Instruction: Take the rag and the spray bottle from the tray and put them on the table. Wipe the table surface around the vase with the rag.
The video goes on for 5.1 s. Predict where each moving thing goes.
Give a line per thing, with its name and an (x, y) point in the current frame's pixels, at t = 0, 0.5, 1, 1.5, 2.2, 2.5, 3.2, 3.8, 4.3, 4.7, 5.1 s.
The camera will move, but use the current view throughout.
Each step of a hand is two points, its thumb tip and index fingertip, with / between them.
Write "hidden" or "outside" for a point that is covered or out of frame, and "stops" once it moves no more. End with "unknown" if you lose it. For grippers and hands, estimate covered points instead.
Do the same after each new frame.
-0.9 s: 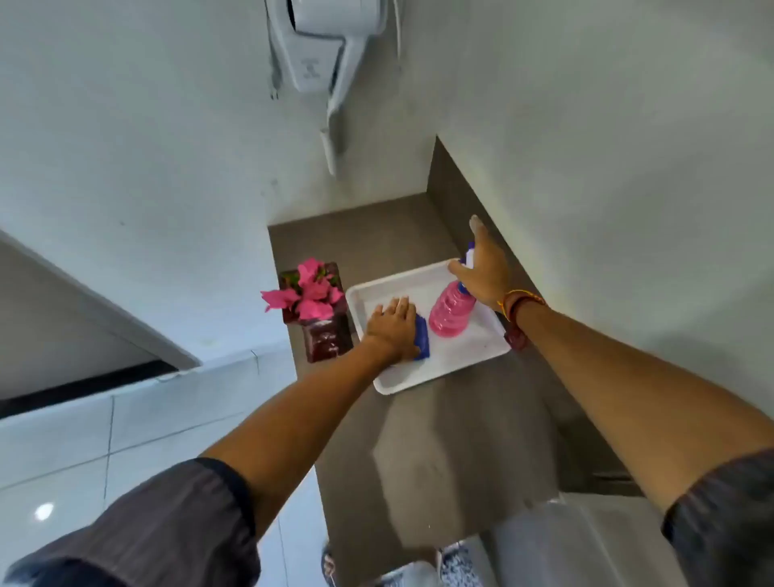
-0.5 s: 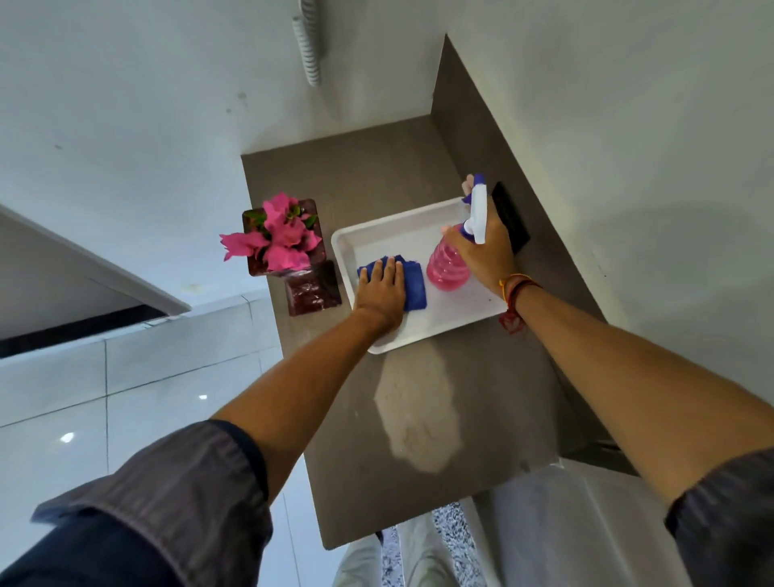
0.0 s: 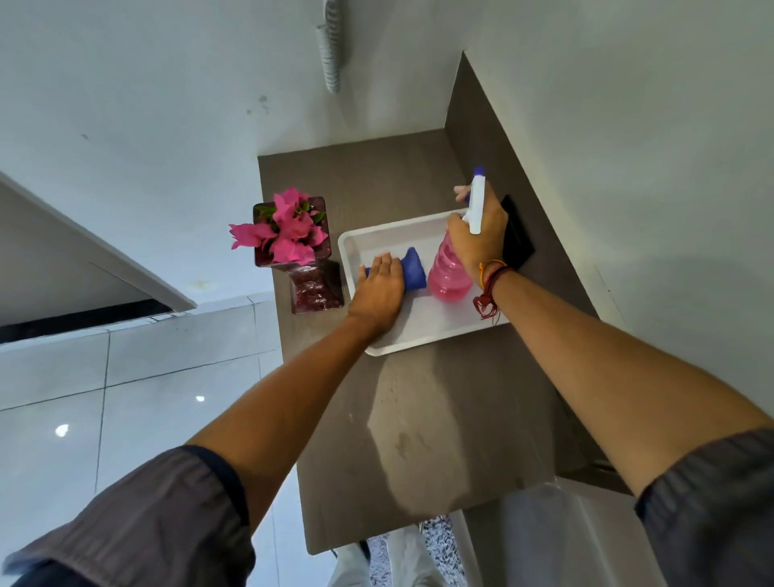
blue rag: (405, 271) (297, 352) (258, 362) (302, 339) (318, 327) (303, 323) (258, 302) (330, 273) (297, 282) (282, 311) (317, 314)
pink spray bottle: (455, 260) (361, 376) (331, 427) (413, 294) (470, 273) (469, 269) (461, 280) stops
left hand: (397, 281)/(394, 257) (283, 363)/(285, 355) (246, 390)/(243, 373) (291, 349)/(293, 340) (309, 339)/(307, 328) (294, 334)/(295, 328) (280, 318)/(292, 312) (347, 294)/(323, 283) (325, 285)/(307, 286) (304, 322)/(290, 317) (333, 312)/(306, 301)
right hand: (459, 214)/(463, 196) (343, 304)/(339, 301) (299, 357)/(299, 364) (418, 222)/(413, 226) (462, 235)/(477, 222) (428, 289)/(474, 286) (315, 265)/(306, 190) stops

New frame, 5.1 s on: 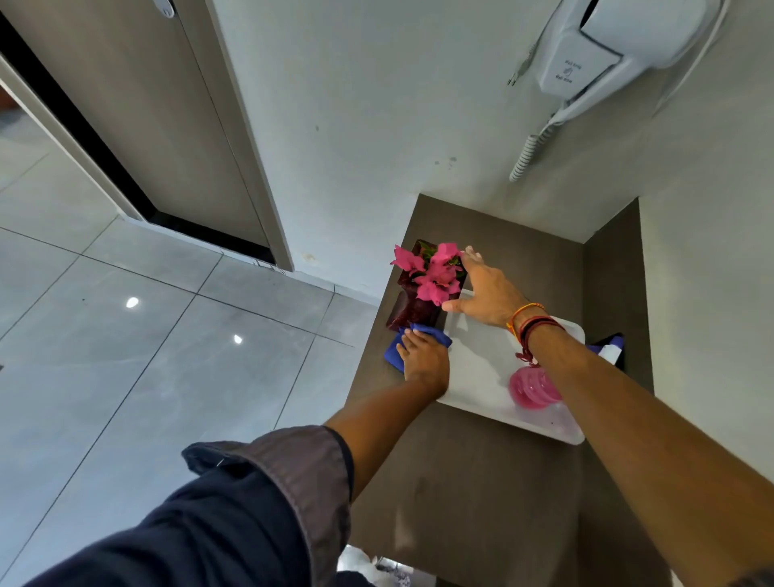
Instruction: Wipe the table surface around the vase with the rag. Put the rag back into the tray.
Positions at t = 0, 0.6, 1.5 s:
blue rag: (411, 343) (402, 337) (488, 341)
left hand: (426, 348)/(408, 327) (409, 360)/(421, 334) (479, 362)/(490, 335)
right hand: (442, 305)/(463, 249) (443, 306)/(462, 249) (502, 337)/(479, 357)

